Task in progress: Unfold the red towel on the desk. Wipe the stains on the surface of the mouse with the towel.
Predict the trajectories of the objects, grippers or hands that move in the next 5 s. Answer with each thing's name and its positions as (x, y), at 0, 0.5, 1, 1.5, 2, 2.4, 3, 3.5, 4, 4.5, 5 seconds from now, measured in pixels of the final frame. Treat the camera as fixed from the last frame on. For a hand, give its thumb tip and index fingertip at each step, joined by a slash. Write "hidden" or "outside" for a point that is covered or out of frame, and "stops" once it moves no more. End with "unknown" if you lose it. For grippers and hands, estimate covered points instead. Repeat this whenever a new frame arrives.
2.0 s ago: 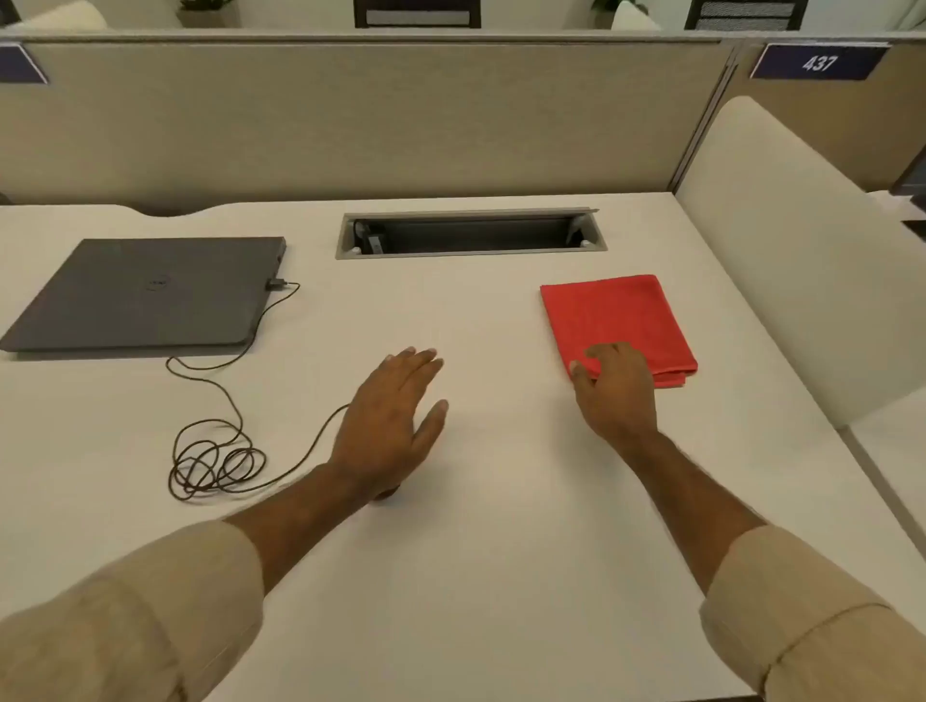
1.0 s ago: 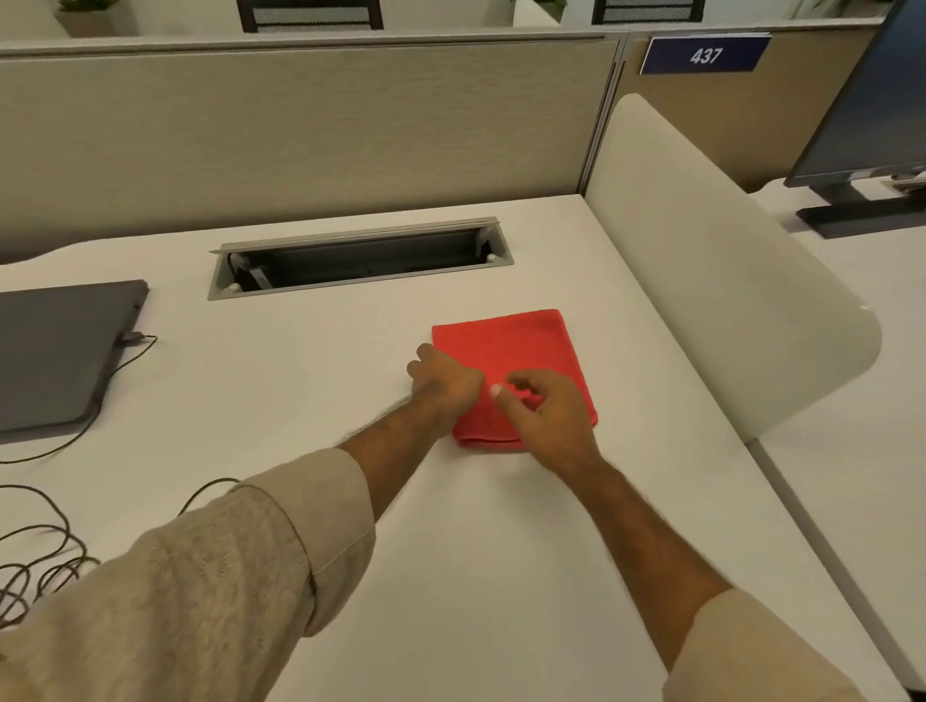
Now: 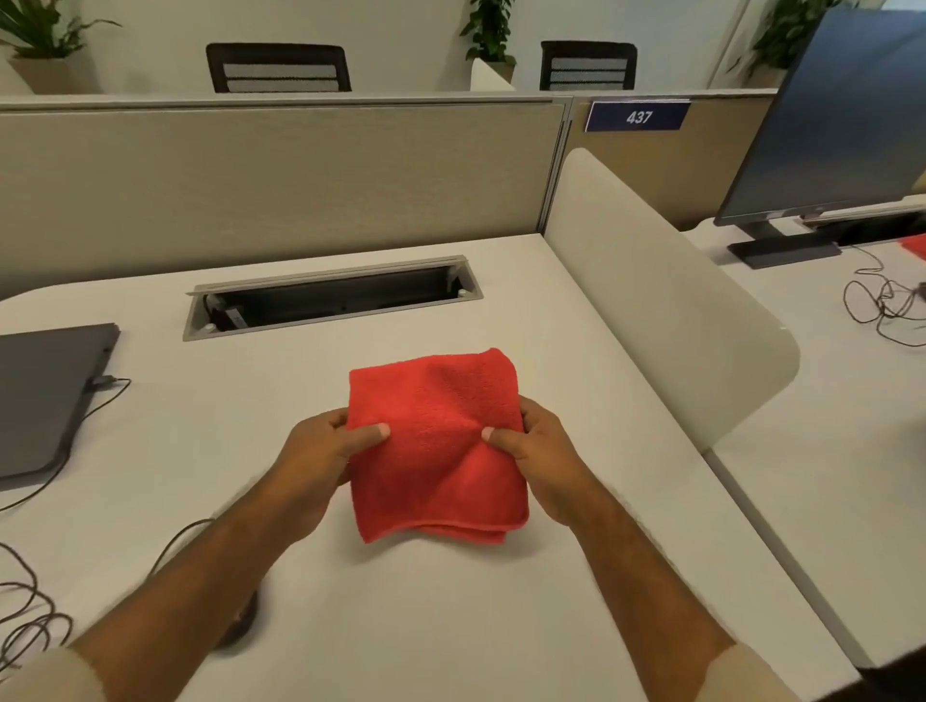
red towel: (437, 446) (387, 613) (396, 691) outside outside outside (376, 686) (367, 666) (364, 638) (351, 636) (341, 637)
left hand: (388, 429)/(386, 412) (318, 557)/(334, 560) (315, 637)/(325, 612) (303, 603)/(310, 611) (273, 618)/(275, 619) (254, 622)/(281, 617) (183, 695)/(146, 619) (210, 683)/(190, 526) (226, 654)/(203, 526) stops
right hand: (486, 432)/(478, 402) (428, 546)/(429, 514) (430, 605)/(449, 526) (290, 699)/(295, 570) (285, 669)/(274, 604) (269, 663)/(277, 604) (301, 617)/(298, 575) (297, 598)/(288, 565) (281, 580)/(294, 547) (279, 585)/(280, 556) (275, 586)/(270, 560)

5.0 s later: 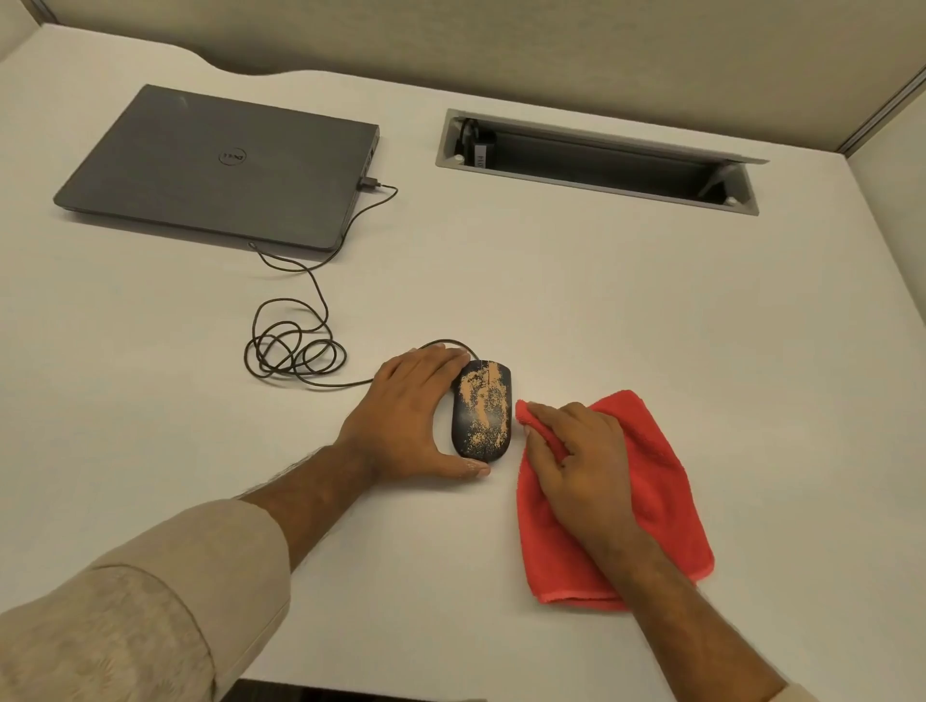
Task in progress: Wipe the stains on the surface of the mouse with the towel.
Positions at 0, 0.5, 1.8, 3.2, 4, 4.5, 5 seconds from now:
red towel: (612, 501) (601, 519) (571, 555) (600, 530) (590, 501) (599, 508) (585, 495)
right hand: (533, 429)/(526, 405) (522, 445)/(515, 420) (486, 485)/(473, 460) (534, 438)/(524, 417) (518, 418)/(506, 402) (536, 410)/(525, 399) (506, 411)/(498, 405)

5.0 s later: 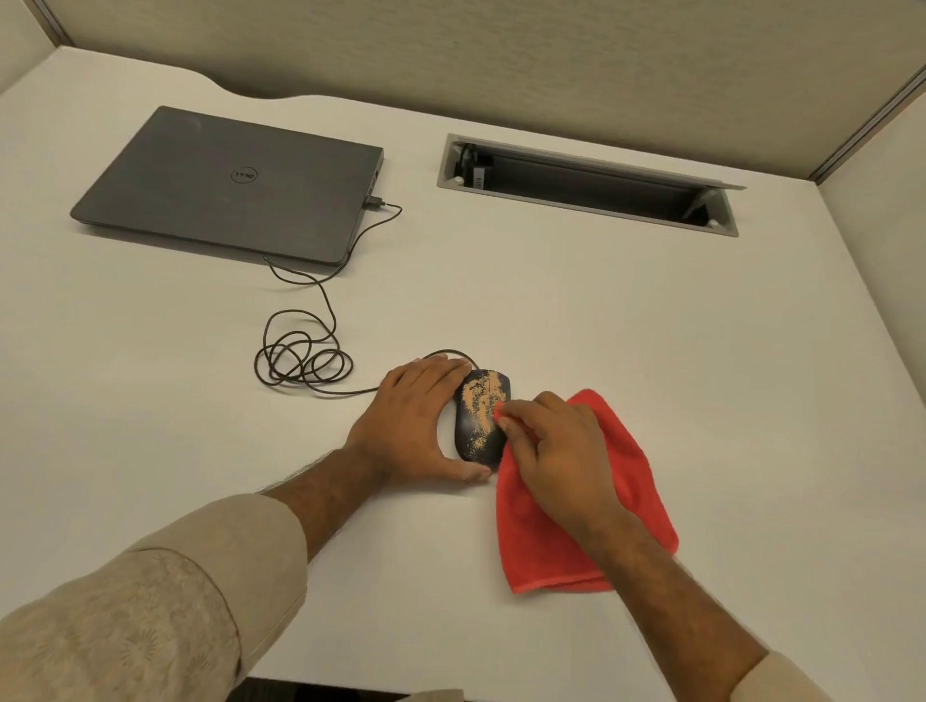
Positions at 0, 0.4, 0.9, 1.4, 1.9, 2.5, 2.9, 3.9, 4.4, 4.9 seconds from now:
red towel: (583, 496) (590, 496) (580, 491) (584, 489) (582, 487) (580, 480) (580, 472) (573, 462) (572, 461) (579, 452)
right hand: (508, 417)/(501, 412) (523, 408)/(512, 406) (504, 411)/(492, 405) (523, 397)/(513, 395) (516, 399)/(508, 395) (512, 393)/(502, 390) (519, 384)/(508, 383) (500, 387)/(489, 383) (505, 380)/(494, 378) (518, 367)/(506, 366)

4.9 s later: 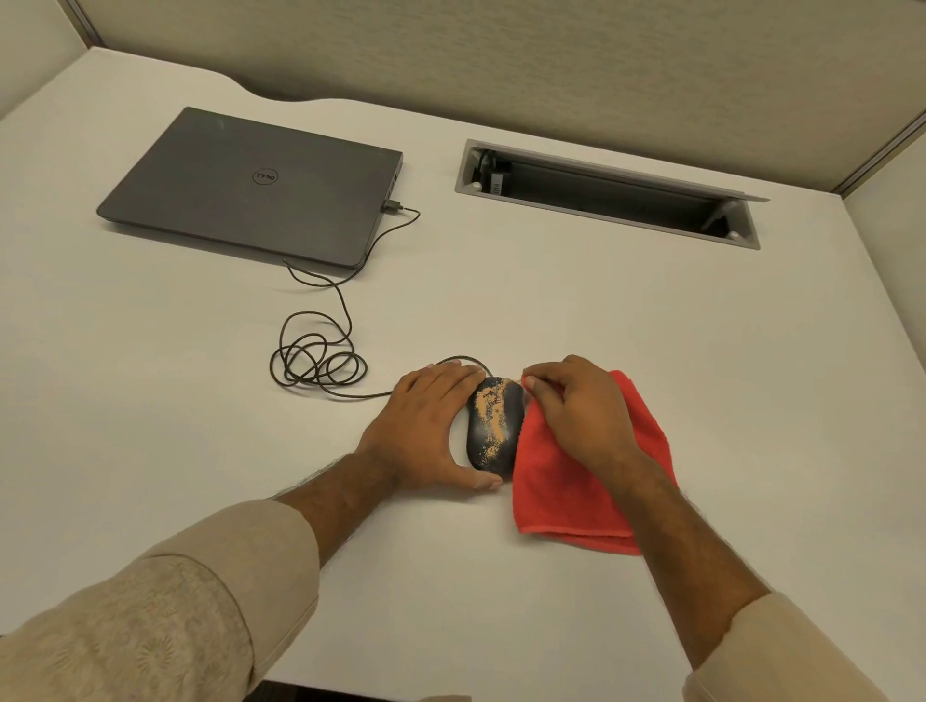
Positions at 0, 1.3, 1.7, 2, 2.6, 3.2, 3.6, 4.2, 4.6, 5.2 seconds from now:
red towel: (592, 465) (568, 538) (551, 541) (542, 547) (541, 545) (536, 535) (537, 524) (535, 515) (530, 509) (527, 495)
left hand: (504, 478)/(480, 372) (497, 473)/(479, 370) (493, 470)/(478, 369) (490, 464)/(477, 369) (493, 473)/(480, 371) (496, 472)/(479, 370) (496, 469)/(480, 370) (496, 467)/(479, 369) (493, 456)/(480, 372) (490, 446)/(482, 374)
right hand: (531, 376)/(520, 375) (500, 464)/(495, 450) (480, 468)/(472, 462) (471, 468)/(464, 463) (481, 457)/(470, 451) (486, 446)/(470, 442) (496, 437)/(476, 436) (494, 427)/(476, 426) (486, 420)/(472, 426) (484, 407)/(471, 418)

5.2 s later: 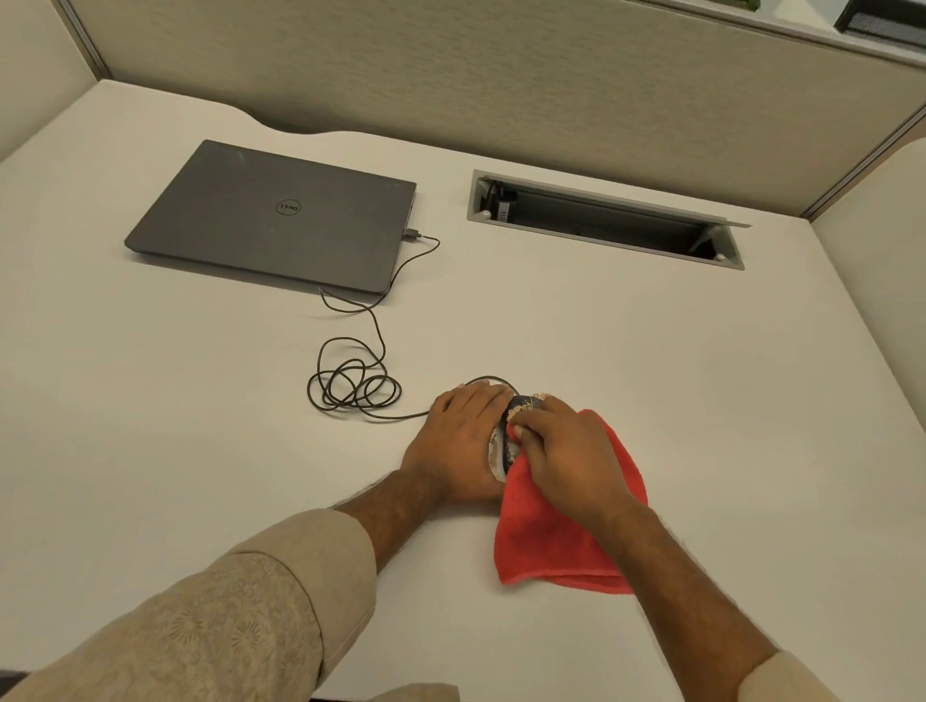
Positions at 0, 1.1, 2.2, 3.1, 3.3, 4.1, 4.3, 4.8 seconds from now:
red towel: (569, 505) (585, 516) (594, 508) (623, 537) (619, 537) (606, 548) (605, 556) (627, 556)
left hand: (526, 461)/(511, 392) (539, 484)/(509, 390) (534, 486)/(508, 390) (525, 446)/(509, 388) (515, 434)/(508, 387) stops
right hand: (523, 424)/(509, 435) (531, 442)/(514, 440) (542, 445)/(522, 451) (580, 449)/(570, 431) (566, 451)/(556, 433) (545, 473)/(526, 468) (530, 493)/(509, 482) (568, 473)/(549, 460)

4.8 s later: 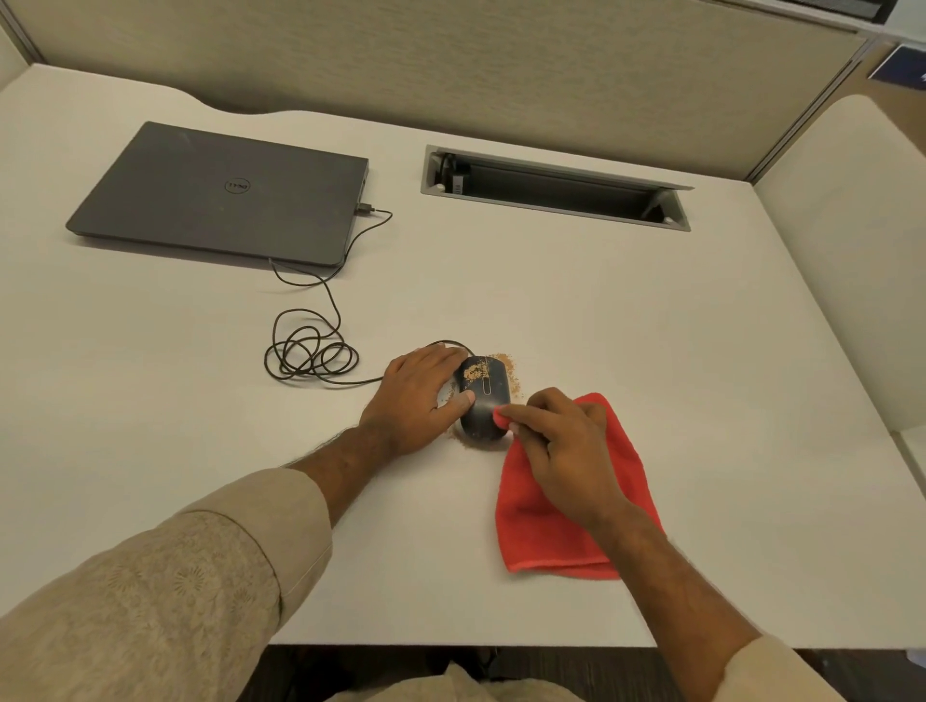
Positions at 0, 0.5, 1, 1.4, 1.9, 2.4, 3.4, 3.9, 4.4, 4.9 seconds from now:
red towel: (574, 491) (571, 492) (603, 496) (620, 501) (620, 477) (614, 472) (563, 424) (574, 403) (574, 397) (569, 403)
left hand: (466, 390)/(463, 352) (468, 390)/(464, 353) (478, 399)/(458, 341) (522, 446)/(446, 386) (524, 426)/(444, 398) (515, 425)/(464, 414) (506, 415)/(460, 415) (517, 419)/(465, 422) stops
right hand: (519, 421)/(500, 410) (499, 434)/(480, 425) (557, 418)/(552, 394) (571, 420)/(557, 415) (566, 394)/(560, 385) (551, 406)/(538, 399) (492, 373)/(479, 375) (508, 361)/(490, 366) (517, 351)/(497, 354) (505, 358)/(487, 358)

